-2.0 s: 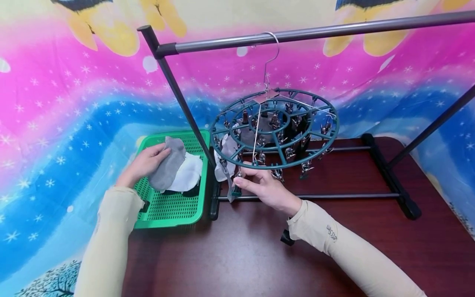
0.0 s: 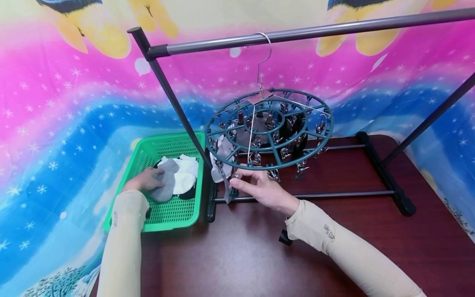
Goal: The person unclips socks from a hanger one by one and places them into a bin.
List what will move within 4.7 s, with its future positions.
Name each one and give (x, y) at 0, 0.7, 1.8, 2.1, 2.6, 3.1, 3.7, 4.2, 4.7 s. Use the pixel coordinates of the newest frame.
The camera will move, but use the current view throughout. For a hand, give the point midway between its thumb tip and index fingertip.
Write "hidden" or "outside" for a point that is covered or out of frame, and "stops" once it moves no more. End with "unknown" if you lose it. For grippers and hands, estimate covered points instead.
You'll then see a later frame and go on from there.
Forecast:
gray ankle sock: (229, 191) (229, 191) (229, 191) (229, 191) (229, 191) (229, 191) (229, 191) (237, 205) (186, 210)
left hand: (165, 177) (166, 169) (183, 216) (182, 216) (182, 217) (181, 215) (217, 209) (242, 200) (200, 206)
right hand: (232, 183) (232, 183) (222, 202) (209, 180) (230, 156) (256, 165) stops

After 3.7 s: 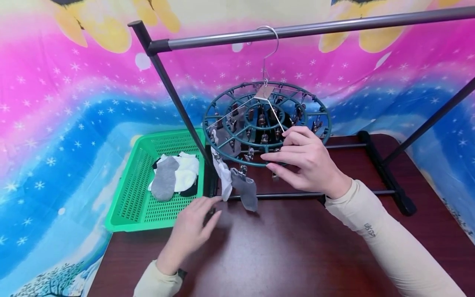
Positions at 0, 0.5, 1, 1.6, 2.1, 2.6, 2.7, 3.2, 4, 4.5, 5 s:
gray ankle sock: (246, 189) (254, 201) (211, 207) (198, 209) (193, 209) (193, 209) (193, 208) (193, 208) (191, 211) (169, 215) (168, 185)
left hand: (222, 206) (246, 197) (205, 203) (188, 210) (183, 211) (183, 210) (182, 210) (184, 210) (183, 212) (163, 200) (162, 169)
right hand: (269, 163) (270, 162) (268, 162) (260, 163) (243, 176) (220, 189) (218, 183) (210, 170) (215, 168) stops

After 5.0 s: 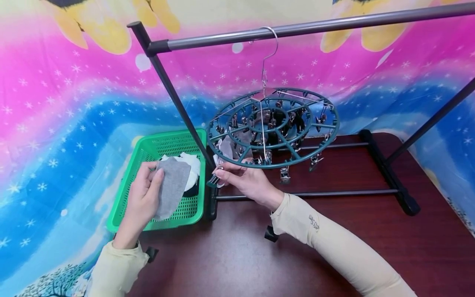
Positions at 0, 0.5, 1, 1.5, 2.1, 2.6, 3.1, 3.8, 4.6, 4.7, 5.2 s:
round green clip hanger: (273, 126) (273, 126) (273, 126) (273, 126) (273, 126) (273, 126) (273, 126) (271, 127) (266, 128) (265, 130) (262, 126)
gray ankle sock: (171, 186) (171, 166) (177, 155) (182, 172) (182, 175) (183, 175) (181, 175) (176, 175) stops
left hand: (164, 170) (170, 146) (178, 146) (186, 165) (183, 175) (186, 175) (183, 172) (184, 218) stops
right hand: (218, 170) (219, 171) (219, 171) (219, 171) (219, 172) (220, 171) (220, 169) (256, 194) (332, 128) (331, 133) (311, 150)

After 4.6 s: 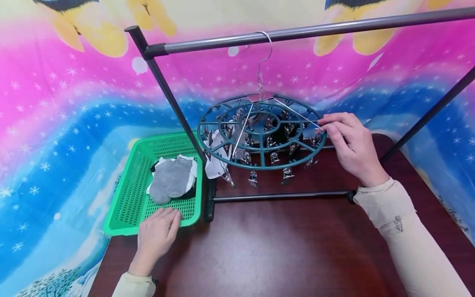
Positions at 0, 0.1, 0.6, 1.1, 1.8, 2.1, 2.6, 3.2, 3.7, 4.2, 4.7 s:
round green clip hanger: (262, 130) (261, 131) (257, 127) (256, 126) (252, 123) (261, 124) stops
black ankle sock: hidden hidden hidden (224, 192) (224, 192) (224, 192) (224, 192) (224, 192) (224, 192) (213, 193) (182, 211)
left hand: (179, 220) (179, 220) (180, 219) (179, 220) (179, 220) (178, 220) (178, 220) (179, 220) (196, 194) (215, 182) (182, 189)
right hand: (326, 129) (324, 133) (305, 150) (322, 138) (292, 168) (308, 147) (296, 160) (289, 165) (287, 162) (265, 182) (223, 197)

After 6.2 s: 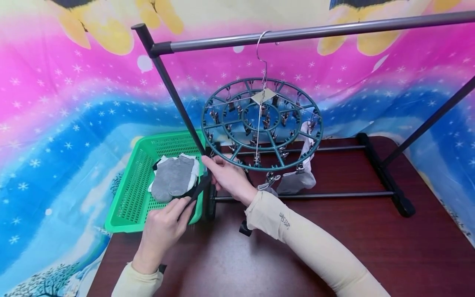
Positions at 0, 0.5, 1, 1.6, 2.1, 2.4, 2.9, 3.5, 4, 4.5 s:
black ankle sock: (195, 192) (198, 193) (201, 194) (167, 206) (154, 176) (161, 167) (174, 165) (182, 155) stops
left hand: (195, 203) (197, 206) (200, 210) (169, 195) (166, 162) (174, 153) (185, 156) (178, 148) (180, 155) (188, 162)

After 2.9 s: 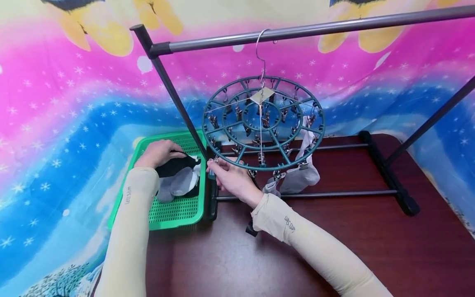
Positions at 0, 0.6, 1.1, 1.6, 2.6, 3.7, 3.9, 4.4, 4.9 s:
black ankle sock: (175, 165) (183, 156) (187, 154) (186, 155) (175, 158) stops
black ankle sock: hidden hidden hidden hidden (252, 192) (252, 192) (252, 192) (252, 192) (229, 194)
left hand: (186, 156) (179, 149) (181, 155) (189, 162) (198, 212) (194, 216) (196, 212) (233, 188) (227, 194)
right hand: (209, 167) (211, 168) (210, 168) (208, 169) (215, 187) (295, 157) (295, 162) (287, 167) (288, 167)

